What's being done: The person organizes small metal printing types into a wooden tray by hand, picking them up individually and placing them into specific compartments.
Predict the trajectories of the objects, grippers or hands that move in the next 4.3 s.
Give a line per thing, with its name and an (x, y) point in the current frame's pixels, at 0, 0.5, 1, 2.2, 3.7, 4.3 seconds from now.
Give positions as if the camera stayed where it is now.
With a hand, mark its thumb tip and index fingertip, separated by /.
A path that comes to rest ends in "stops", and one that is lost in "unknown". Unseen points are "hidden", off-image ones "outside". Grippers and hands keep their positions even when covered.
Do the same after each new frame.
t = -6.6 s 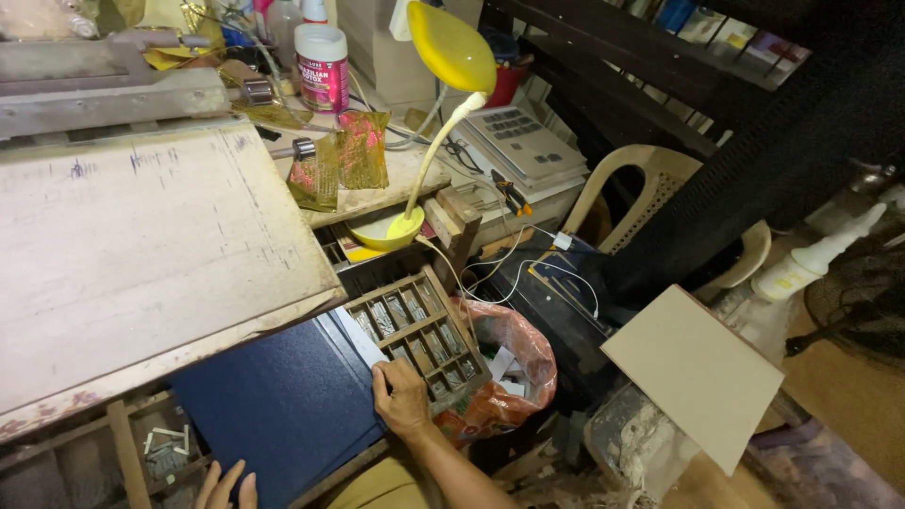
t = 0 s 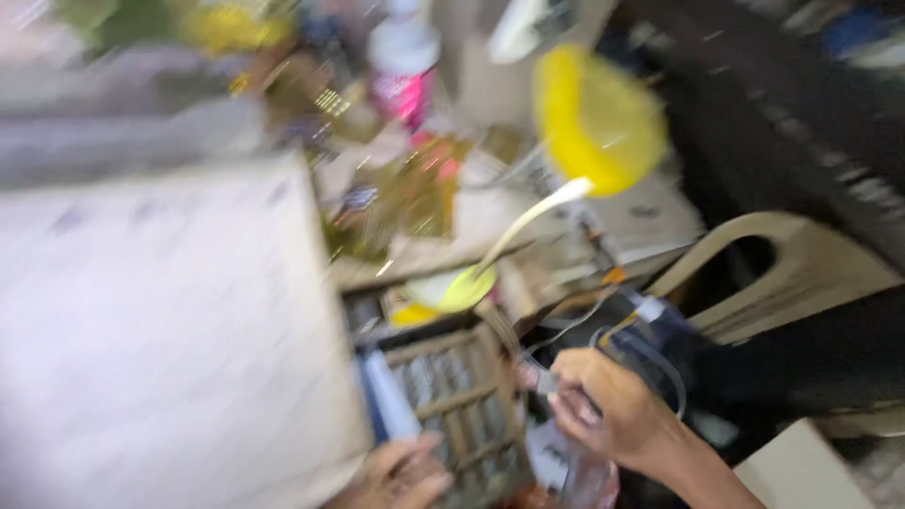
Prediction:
small block of metal type: (544, 380) hidden hidden (119, 424) (100, 440) (104, 439)
left hand: (450, 487)/(452, 440) outside outside (41, 499)/(62, 454) (30, 495)/(75, 411) (46, 486)/(76, 417)
right hand: (558, 397)/(562, 382) outside outside (220, 451)/(210, 410) (204, 464)/(189, 427) (207, 465)/(193, 422)

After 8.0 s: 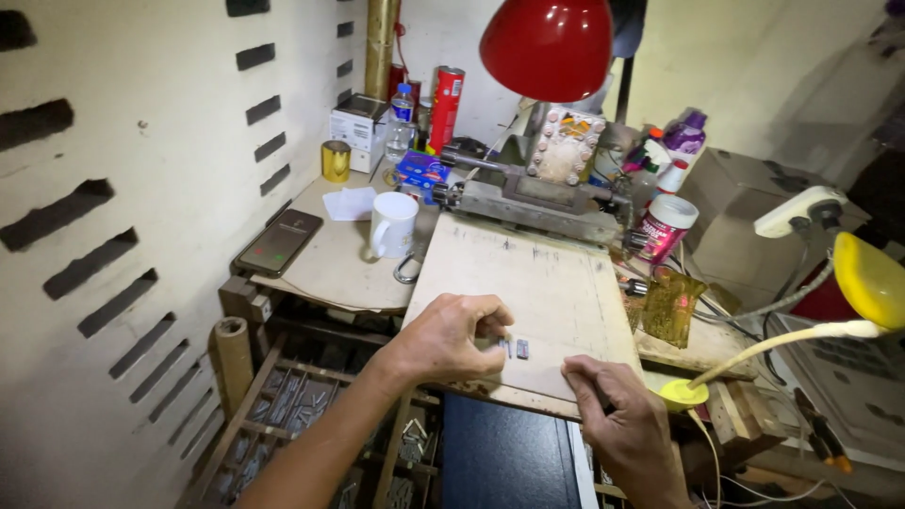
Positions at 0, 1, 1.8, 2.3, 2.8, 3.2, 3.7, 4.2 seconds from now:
left hand: (497, 356)/(510, 329) (497, 353)/(507, 328) (502, 354)/(508, 333) (467, 348)/(477, 323) (508, 367)/(517, 326) (493, 364)/(509, 326) (504, 359)/(508, 334) (467, 351)/(479, 325)

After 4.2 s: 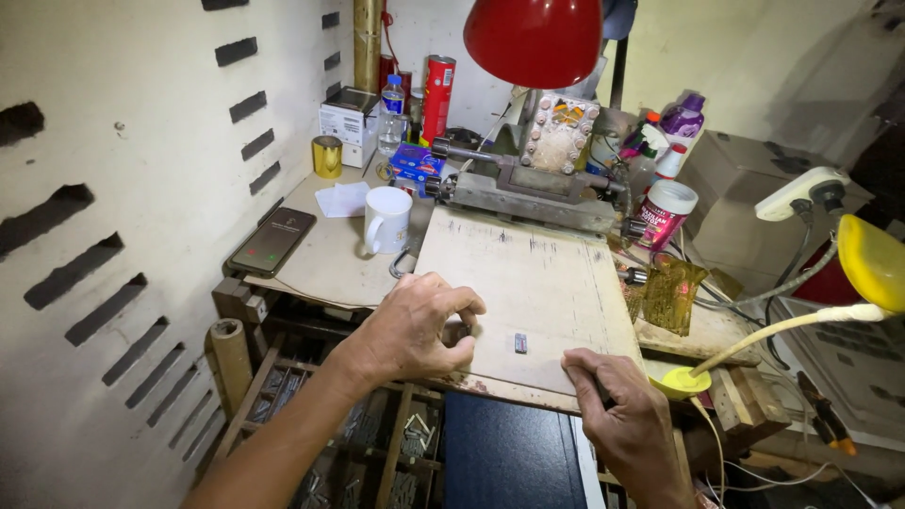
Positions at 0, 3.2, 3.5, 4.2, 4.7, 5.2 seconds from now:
left hand: (467, 344)/(478, 318) (440, 303)/(431, 320) (435, 312)/(422, 336) (291, 266)/(261, 225) stops

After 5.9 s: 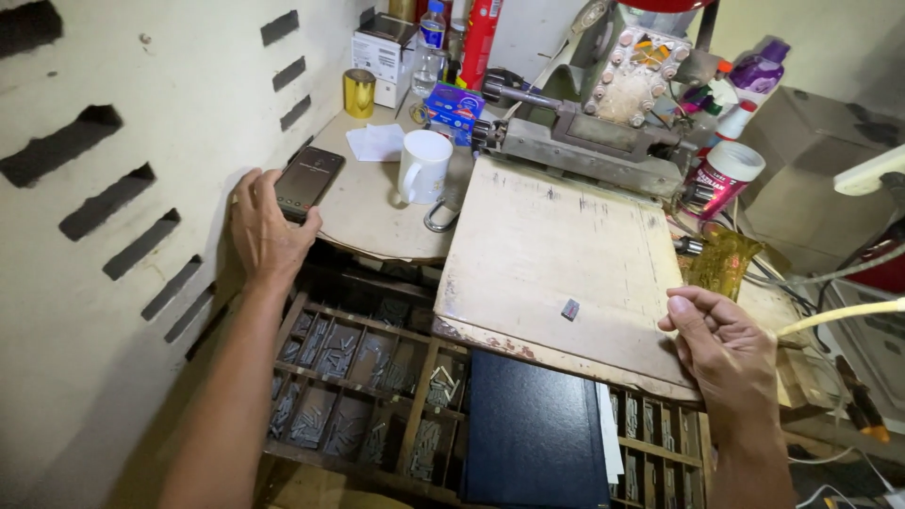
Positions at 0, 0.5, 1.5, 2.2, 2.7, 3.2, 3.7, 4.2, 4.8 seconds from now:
left hand: (311, 208)/(277, 173) (313, 215)/(271, 180) (323, 239)/(254, 192) (318, 237)/(251, 193) (319, 237)/(276, 206) (317, 237)/(271, 201) (316, 234)/(264, 199) (319, 228)/(264, 195) (315, 218)/(257, 186)

